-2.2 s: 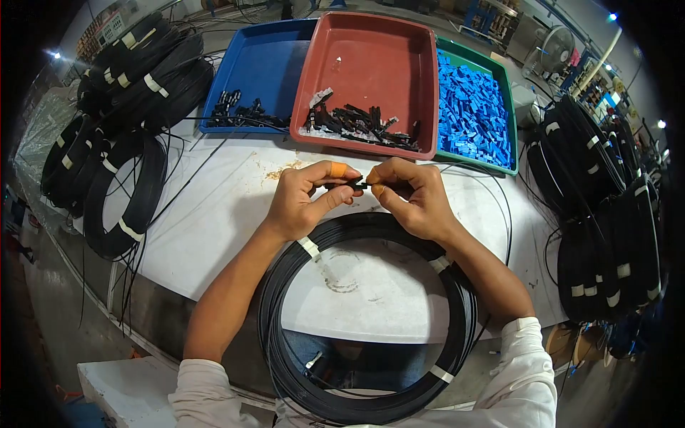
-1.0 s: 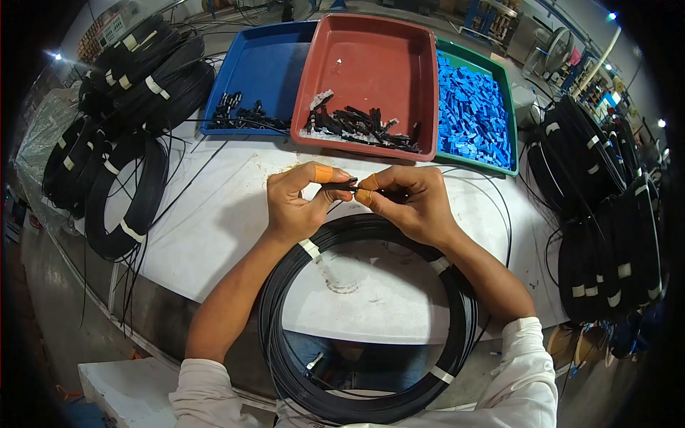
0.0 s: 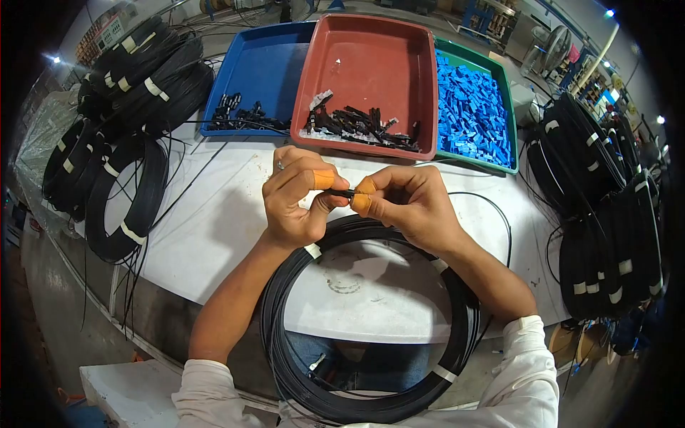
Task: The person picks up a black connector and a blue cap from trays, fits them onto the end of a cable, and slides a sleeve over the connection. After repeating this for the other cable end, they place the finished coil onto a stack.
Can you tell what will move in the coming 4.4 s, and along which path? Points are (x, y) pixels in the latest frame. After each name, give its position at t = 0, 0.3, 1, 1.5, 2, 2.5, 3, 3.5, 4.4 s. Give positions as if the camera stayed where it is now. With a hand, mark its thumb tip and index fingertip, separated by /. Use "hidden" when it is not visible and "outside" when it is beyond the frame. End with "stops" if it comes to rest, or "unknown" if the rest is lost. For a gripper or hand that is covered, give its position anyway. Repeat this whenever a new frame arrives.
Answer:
coiled black cable: (370, 320) (370, 319) (370, 318) (371, 320) (364, 328) (361, 329) stops
black connector: (340, 194) (339, 195) (337, 197) (323, 185) (314, 172) (318, 181) (331, 181) (330, 183) (339, 191)
left hand: (354, 196)/(340, 188) (353, 196)/(337, 187) (347, 196)/(334, 193) (339, 185)/(323, 180) (322, 177)/(319, 166) (322, 183)/(325, 167) (329, 184)/(324, 177) (315, 183)/(322, 184) (324, 187)/(329, 186)
right hand: (356, 205)/(354, 198) (356, 207)/(354, 198) (349, 213)/(352, 209) (357, 213)/(360, 192) (360, 185)/(358, 181) (358, 186)/(345, 188) (364, 192)/(361, 185) (344, 201)/(344, 195) (347, 204)/(351, 191)

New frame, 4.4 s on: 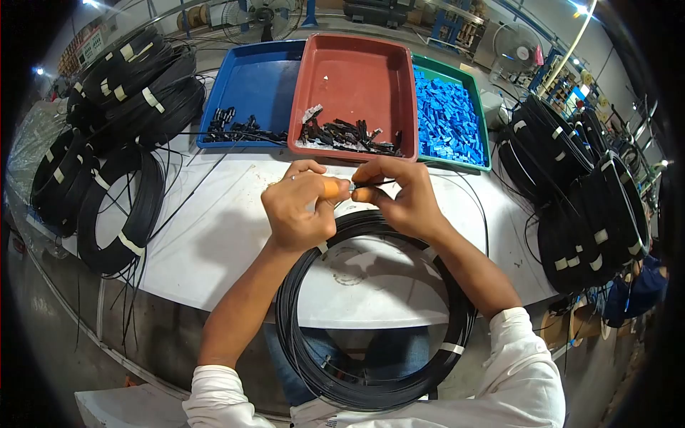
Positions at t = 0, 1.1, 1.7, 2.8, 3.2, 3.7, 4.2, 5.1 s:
coiled black cable: (376, 310) (381, 308) (383, 305) (385, 307) (385, 305) (390, 294) (390, 298) (381, 303)
black connector: (347, 187) (352, 185) (354, 185) (348, 200) (367, 189) (362, 184) (364, 188) (371, 176)
left hand: (334, 184)/(341, 182) (340, 185)/(340, 183) (342, 188)/(347, 184) (339, 201)/(346, 188) (319, 141)/(330, 140) (334, 141)/(340, 138) (341, 134)/(339, 129) (343, 175)/(339, 162)
right hand: (354, 199)/(356, 188) (370, 190)/(371, 186) (376, 188)/(367, 180) (364, 213)/(354, 195) (379, 197)/(366, 186) (383, 192)/(369, 182) (388, 190)/(374, 185) (393, 186)/(375, 172)

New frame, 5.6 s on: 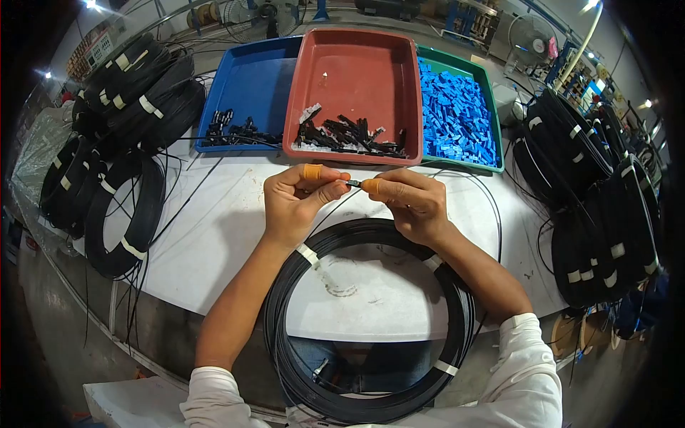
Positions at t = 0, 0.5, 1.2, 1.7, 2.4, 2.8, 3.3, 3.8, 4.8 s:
coiled black cable: (369, 321) (368, 320) (370, 320) (369, 319) (375, 321) (379, 314) (390, 313) (384, 330) (370, 323)
black connector: (360, 184) (358, 186) (350, 196) (348, 195) (360, 202) (357, 205) hidden hidden (357, 201)
small clear dust cap: (346, 182) (347, 184) (337, 196) (337, 194) (343, 201) hidden hidden hidden (338, 201)
left hand: (340, 187)/(335, 174) (341, 187)/(337, 176) (318, 188)/(325, 159) (314, 188)/(331, 162) (345, 183)/(339, 150) (430, 121)/(430, 114) (444, 116)/(451, 110) (457, 116)/(454, 110) (302, 183)/(304, 172)
right hand: (386, 195)/(365, 182) (388, 198)/(366, 184) (377, 214)/(361, 195) (377, 212)/(358, 195) (371, 211)/(355, 198) (367, 214)/(356, 202) (372, 221)/(364, 209) (367, 215)/(360, 206) (369, 208)/(360, 197)

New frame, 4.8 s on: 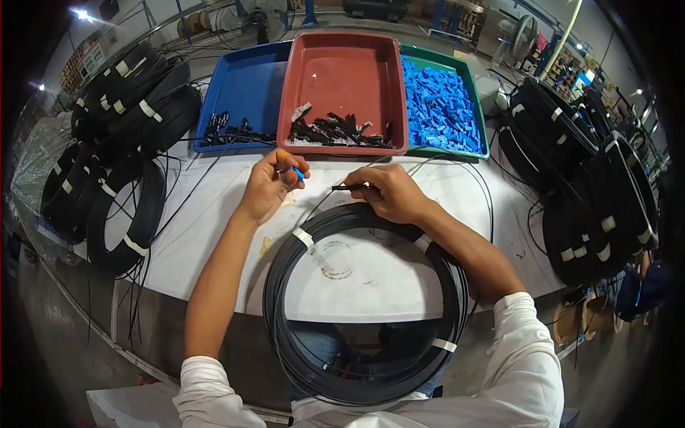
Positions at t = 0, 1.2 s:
left hand: (295, 171)/(297, 162) (308, 178)/(305, 165)

